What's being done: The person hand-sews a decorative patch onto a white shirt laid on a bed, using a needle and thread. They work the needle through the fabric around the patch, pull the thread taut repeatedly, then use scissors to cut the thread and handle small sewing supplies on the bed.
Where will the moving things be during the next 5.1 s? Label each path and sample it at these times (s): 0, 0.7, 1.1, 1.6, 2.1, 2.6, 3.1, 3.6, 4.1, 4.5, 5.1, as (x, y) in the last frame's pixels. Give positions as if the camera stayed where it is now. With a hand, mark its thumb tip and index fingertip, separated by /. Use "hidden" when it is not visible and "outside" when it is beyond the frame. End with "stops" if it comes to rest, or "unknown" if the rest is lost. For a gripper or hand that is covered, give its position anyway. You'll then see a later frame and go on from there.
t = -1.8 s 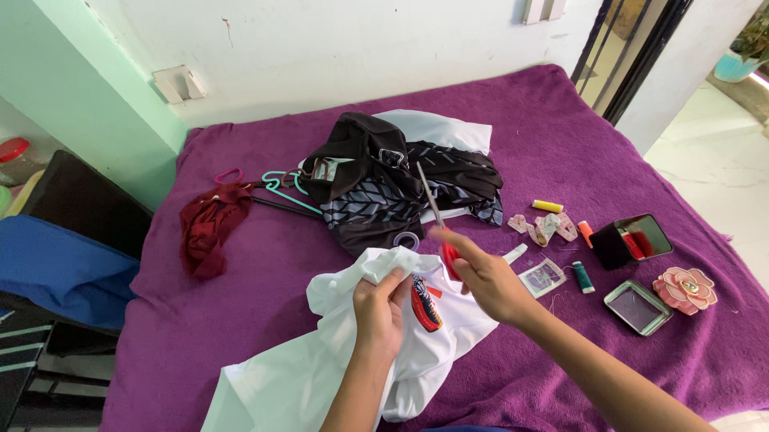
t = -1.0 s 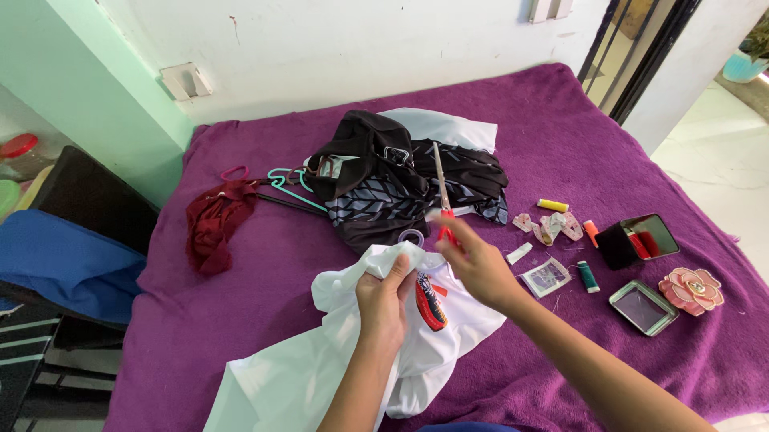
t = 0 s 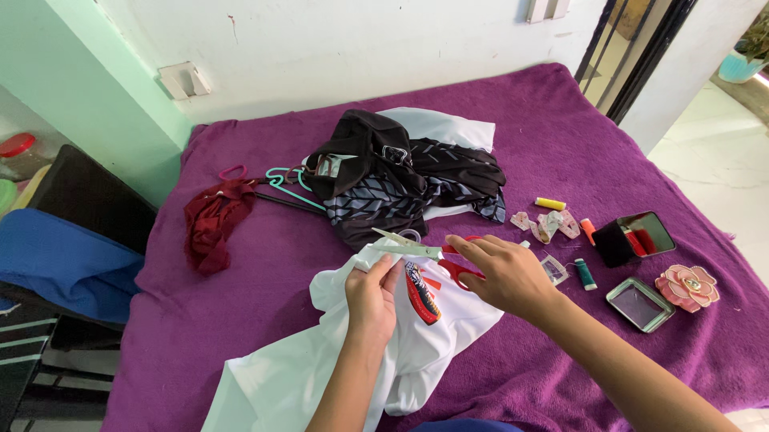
red-handled scissors: (435, 252) (437, 247) (436, 192) (430, 213) (426, 211) (427, 204) (438, 188) (430, 210) (434, 249) (435, 247) (429, 207)
left hand: (387, 255)/(387, 248) (385, 253)/(386, 247) (395, 268)/(401, 246) (412, 274)/(390, 248) (404, 273)/(410, 269) (407, 264)/(415, 260) (411, 259)/(419, 258) (395, 251)/(404, 251) (390, 250)/(400, 251) (391, 251)/(400, 250) (388, 257)/(399, 254)
right hand: (454, 278)/(450, 237) (460, 264)/(450, 230) (431, 267)/(412, 224) (428, 256)/(439, 266) (437, 251)/(430, 267) (435, 251)/(427, 251) (420, 257)/(424, 254) (448, 245)/(447, 204) (462, 272)/(447, 237) (463, 263)/(449, 235) (432, 278)/(415, 257)

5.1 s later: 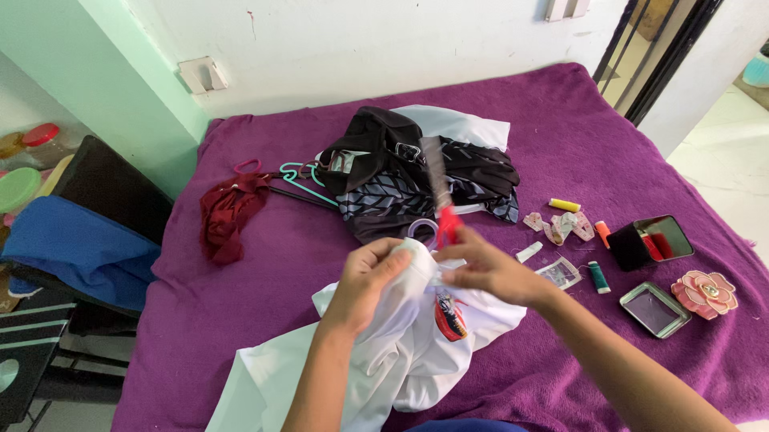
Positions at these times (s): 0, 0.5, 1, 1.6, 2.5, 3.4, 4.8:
red-handled scissors: (445, 206) (422, 234) (441, 222) (444, 180) (447, 205) (420, 163) (435, 174)
left hand: (403, 256)/(414, 253) (424, 307)/(407, 272) (415, 282)/(411, 271) (432, 320)/(430, 304) (404, 280)/(414, 269) (412, 246)/(413, 230) (412, 251)/(414, 244)
right hand: (446, 278)/(429, 257) (439, 272)/(433, 275) (457, 291)/(452, 280) (444, 238)/(446, 245) (444, 255)/(449, 254) (420, 244)/(418, 229) (428, 249)/(427, 234)

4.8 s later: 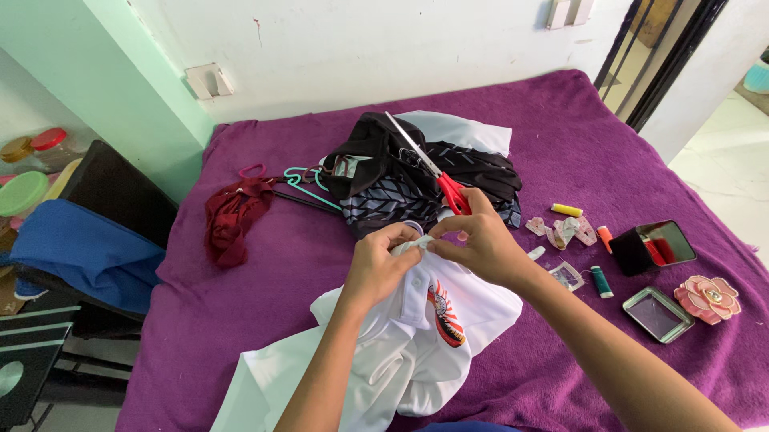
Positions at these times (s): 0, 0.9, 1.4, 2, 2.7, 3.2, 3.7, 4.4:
white shirt with decorative patch: (401, 331) (400, 333) (393, 330) (388, 331) stops
red-handled scissors: (439, 175) (448, 189) (466, 228) (471, 263) (468, 268) stops
small needle packet: (567, 277) (567, 277) (567, 277) (567, 277) (573, 265) (655, 252) (698, 242) outside
dark green thread spool: (601, 282) (601, 282) (601, 282) (601, 282) (601, 282) (611, 272) (620, 263) (723, 210)
left hand: (417, 251)/(418, 244) (431, 258)/(429, 252) (417, 258)/(409, 229) (424, 276)/(422, 258) (485, 290)/(487, 275) (567, 289)/(564, 259) (583, 299)/(577, 267) (654, 237)/(638, 230)
right hand: (432, 249)/(431, 234) (435, 248)/(433, 245) (457, 255)/(464, 226) (474, 295)/(481, 275) (530, 284)/(534, 262) (590, 285)/(576, 263) (596, 275)/(587, 262) (689, 223)/(685, 207)

